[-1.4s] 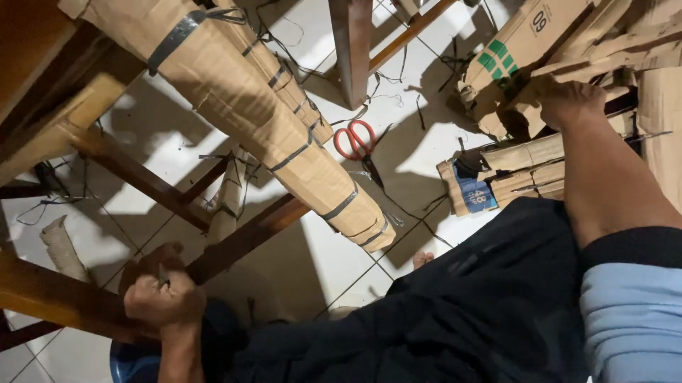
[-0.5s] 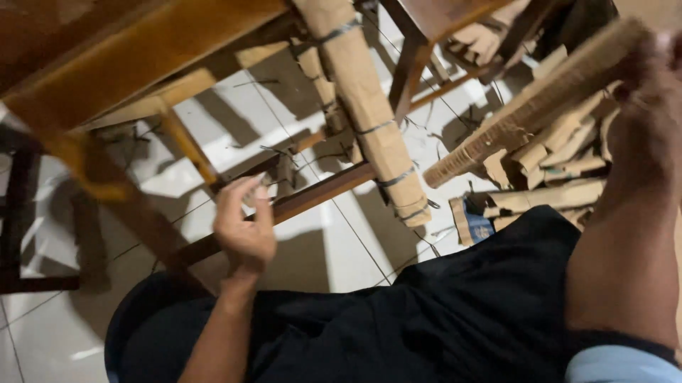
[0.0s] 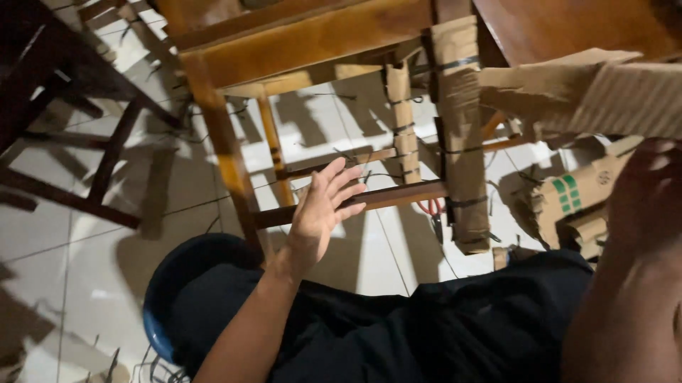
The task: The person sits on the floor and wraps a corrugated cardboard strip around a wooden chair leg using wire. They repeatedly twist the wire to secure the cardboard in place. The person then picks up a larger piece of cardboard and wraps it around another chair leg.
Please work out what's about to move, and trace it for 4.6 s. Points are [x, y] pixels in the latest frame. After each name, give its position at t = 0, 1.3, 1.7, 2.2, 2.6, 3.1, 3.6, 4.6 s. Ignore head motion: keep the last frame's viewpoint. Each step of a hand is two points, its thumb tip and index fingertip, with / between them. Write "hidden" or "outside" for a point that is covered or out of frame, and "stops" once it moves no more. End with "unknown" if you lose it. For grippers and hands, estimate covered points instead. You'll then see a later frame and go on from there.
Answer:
corrugated cardboard strip: hidden [388, 191] [370, 188] [368, 196] stops
left hand: [315, 179]/[345, 161] [350, 233]/[341, 204] [345, 222]/[332, 176] [366, 220]/[358, 172] [370, 208]/[372, 191] [390, 209]/[367, 171] [377, 198]/[371, 180] [297, 299]/[289, 302]

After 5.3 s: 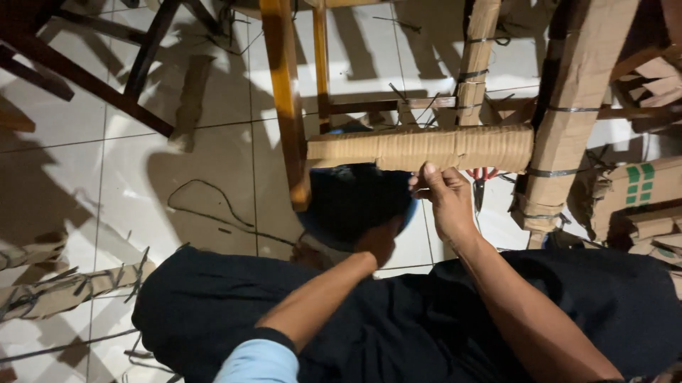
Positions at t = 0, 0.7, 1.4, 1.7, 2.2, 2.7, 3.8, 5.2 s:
corrugated cardboard strip: [420, 149] [403, 146] stops
blue plastic bucket of ties: [357, 191] [394, 196] stops
black wire tie: hidden hidden hidden hidden hidden hidden [467, 188] [497, 163]
left hand: [391, 239]/[394, 228] [443, 186]/[443, 176] [436, 162]/[443, 141] [454, 166]/[460, 134] [472, 160]/[469, 158] [474, 165]/[468, 165] [473, 171]/[474, 153] [504, 144]/[510, 143]
right hand: [427, 164]/[418, 174] [416, 174]/[414, 184] [501, 168]/[487, 165] [499, 162]/[483, 165] [492, 162]/[479, 156] [439, 185]/[443, 174] [462, 179]/[463, 176] [495, 160]/[484, 169]

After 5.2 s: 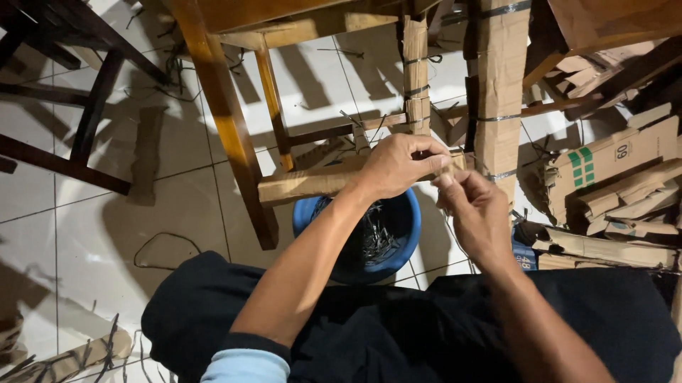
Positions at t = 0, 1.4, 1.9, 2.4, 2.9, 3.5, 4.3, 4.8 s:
black wire tie: [444, 177] [440, 154] [438, 155] [440, 159] [433, 162] [443, 160] [435, 161] [444, 158]
left hand: [446, 158]/[452, 156] [443, 149]/[436, 165] [433, 158]/[435, 160] [431, 163]/[443, 162] [426, 160]/[433, 152] [437, 157]/[436, 160] [438, 141]/[426, 150] [444, 124]/[441, 134]
right hand: [441, 174]/[434, 184] [439, 165]/[448, 143] [448, 162]/[444, 151] [444, 167]/[446, 155] [445, 165]/[443, 166] [455, 165]/[453, 165] [438, 170]/[434, 191] [449, 183]/[434, 197]

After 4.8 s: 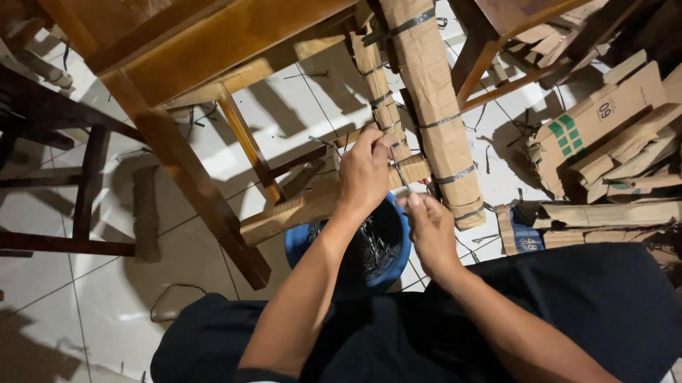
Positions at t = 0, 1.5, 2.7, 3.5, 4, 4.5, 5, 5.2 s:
black wire tie: [399, 170] [406, 183] [406, 170] [399, 172] [402, 175] [400, 176] stops
left hand: [387, 139]/[389, 148] [410, 166]/[408, 155] [404, 163]/[401, 158] [393, 169]/[389, 146] [393, 176]/[398, 172] [393, 179]/[393, 170] stops
right hand: [411, 192]/[401, 208] [409, 220]/[407, 218] [410, 178]/[411, 174] [413, 176]/[404, 176] [408, 173]/[405, 176] stops

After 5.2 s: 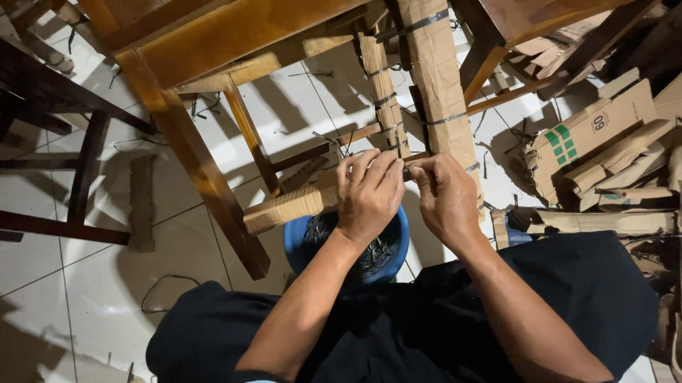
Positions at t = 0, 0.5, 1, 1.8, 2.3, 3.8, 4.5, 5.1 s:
black wire tie: hidden hidden hidden hidden hidden [339, 220] [311, 208] [311, 193]
left hand: [400, 168]/[400, 162] [380, 161]/[383, 160] [360, 196]/[347, 172] [324, 201]/[318, 210] [325, 205]/[318, 202] [315, 184]/[311, 212] [304, 184]/[303, 163] [304, 182]/[308, 187]
right hand: [415, 168]/[416, 174] [426, 198]/[423, 199] [400, 223]/[403, 220] [366, 274]/[373, 280] [351, 256]/[364, 256] [346, 225]/[336, 214] [319, 227]/[315, 233] [326, 217]/[323, 220]

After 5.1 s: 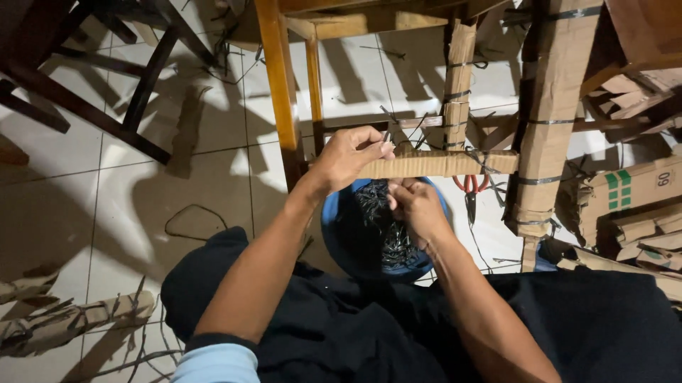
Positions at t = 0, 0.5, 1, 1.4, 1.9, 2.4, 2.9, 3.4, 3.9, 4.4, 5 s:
black wire tie: [387, 157] [391, 173] [392, 168] [389, 159] [386, 154] [381, 159] [383, 171] [385, 170] [386, 168] [382, 169] [389, 182]
left hand: [391, 143]/[391, 150] [398, 155]/[402, 156] [390, 173]/[391, 175] [392, 162]/[384, 169] [394, 150]/[390, 146] [377, 147]/[385, 128] [379, 179]/[377, 165] [384, 178]/[380, 170] [378, 160]/[374, 168] [373, 152]/[364, 157] [390, 168]/[396, 163]
right hand: [389, 186]/[384, 189] [392, 185]/[385, 184] [400, 165]/[392, 170] [399, 170]/[399, 155] [385, 168]/[392, 155] [386, 183]/[381, 172] [390, 173]/[387, 173] [395, 170]/[388, 173] [403, 191]/[401, 182] [401, 213]/[399, 203] [401, 209]/[396, 207]

